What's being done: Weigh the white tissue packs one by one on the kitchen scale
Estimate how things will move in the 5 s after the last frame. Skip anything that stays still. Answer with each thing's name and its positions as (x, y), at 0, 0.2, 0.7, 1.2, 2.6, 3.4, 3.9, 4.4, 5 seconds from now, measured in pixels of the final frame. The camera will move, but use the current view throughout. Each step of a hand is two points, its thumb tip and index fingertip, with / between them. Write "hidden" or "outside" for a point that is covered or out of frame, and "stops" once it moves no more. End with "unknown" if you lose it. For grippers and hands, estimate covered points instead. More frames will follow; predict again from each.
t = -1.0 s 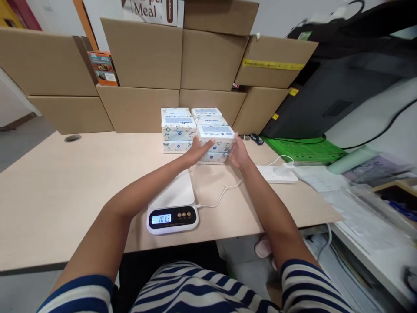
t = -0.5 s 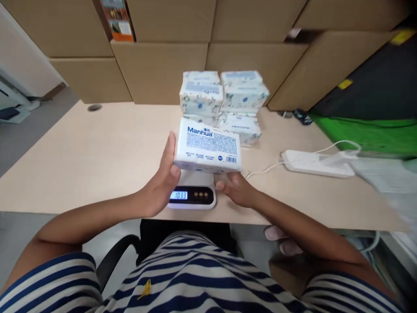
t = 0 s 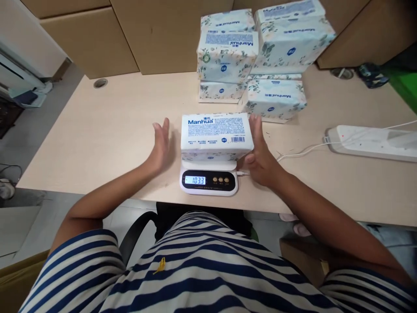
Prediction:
white Manhua tissue pack: (216, 136) (218, 135) (218, 135) (218, 135) (111, 92) (111, 76) (116, 73) stops
white Manhua tissue pack: (275, 98) (275, 98) (275, 98) (275, 98) (275, 98) (275, 98) (275, 98) (263, 92) (288, 65)
left hand: (153, 122)/(171, 108) (158, 112)/(161, 101) (160, 115)/(163, 104) (162, 115)/(165, 103) (119, 110)/(88, 85) (128, 91)/(117, 70) (176, 96)/(174, 75) (256, 78)/(241, 79) (278, 84)/(272, 57)
right hand: (244, 162)/(253, 113) (257, 154)/(273, 106) (257, 151)/(263, 111) (253, 153)/(256, 111) (257, 169)/(238, 132) (245, 178)/(241, 131) (247, 152)/(256, 115) (304, 86)/(301, 86) (280, 109)/(323, 63)

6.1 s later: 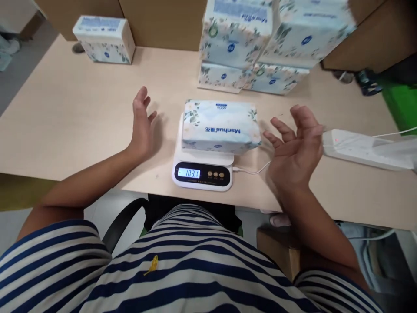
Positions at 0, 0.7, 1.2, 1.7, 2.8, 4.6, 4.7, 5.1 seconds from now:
white Manhua tissue pack: (221, 126) (221, 126) (221, 126) (221, 126) (218, 128) (76, 3) (78, 3) (80, 2)
left hand: (135, 96)/(144, 85) (143, 104)/(160, 93) (143, 107)/(162, 93) (146, 108)/(162, 93) unknown
right hand: (315, 128)/(294, 104) (318, 117)/(290, 112) (321, 118)/(292, 111) (341, 121)/(296, 105) (232, 173)/(252, 117) (263, 130)/(312, 101) (262, 130)/(308, 101) (263, 129)/(293, 102)

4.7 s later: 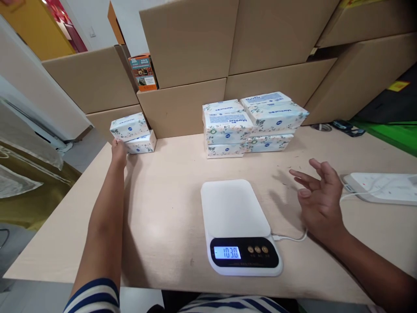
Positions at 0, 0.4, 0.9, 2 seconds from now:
left hand: (123, 134)/(123, 135) (126, 141)/(125, 138) (126, 139)/(114, 137) (149, 120)/(139, 114)
right hand: (292, 190)/(322, 164) (291, 188)/(307, 163) (292, 187)/(303, 163) (293, 182)/(302, 160)

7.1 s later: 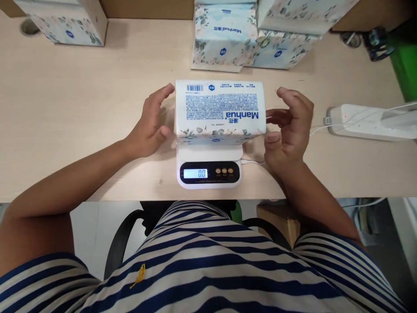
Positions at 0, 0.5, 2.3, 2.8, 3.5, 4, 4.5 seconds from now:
white Manhua tissue pack: (220, 111) (220, 111) hidden (61, 50) (51, 42) (42, 37) (35, 34)
right hand: (264, 142)/(276, 93) (234, 149)/(267, 92) (239, 146)/(241, 128) (244, 148)/(242, 128) (243, 146)/(238, 130) (246, 138)/(238, 128) (244, 141)/(237, 130)

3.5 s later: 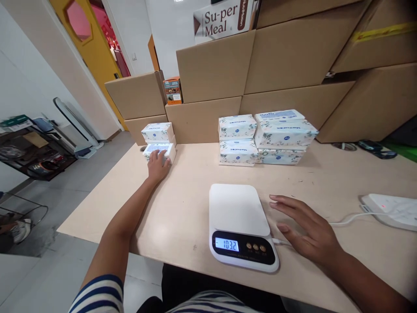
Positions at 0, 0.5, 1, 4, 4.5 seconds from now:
white Manhua tissue pack: (287, 133) (287, 133) (287, 133) (248, 193) (251, 193)
left hand: (168, 159)/(165, 151) (170, 155)/(164, 151) (168, 155)/(161, 151) (207, 194)/(218, 180) (215, 202)/(227, 184)
right hand: (276, 220)/(266, 205) (275, 213)/(267, 204) (275, 216)/(266, 205) (288, 213)/(269, 182) (304, 205)/(254, 190)

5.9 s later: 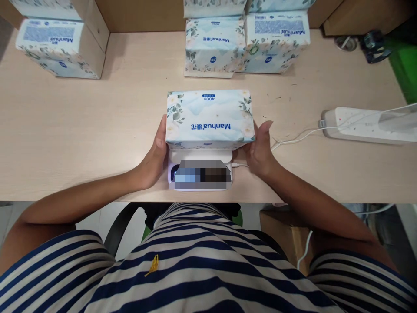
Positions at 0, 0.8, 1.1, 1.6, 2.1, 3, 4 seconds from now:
white Manhua tissue pack: (210, 119) (210, 119) (210, 119) (206, 128) (72, 14) (32, 22) (11, 4)
right hand: (270, 118)/(227, 106) (364, 92)/(298, 79) (346, 93)/(285, 80) (216, 159)/(232, 87) (82, 63)/outside (29, 44)/(14, 1) (241, 25)/(246, 28)

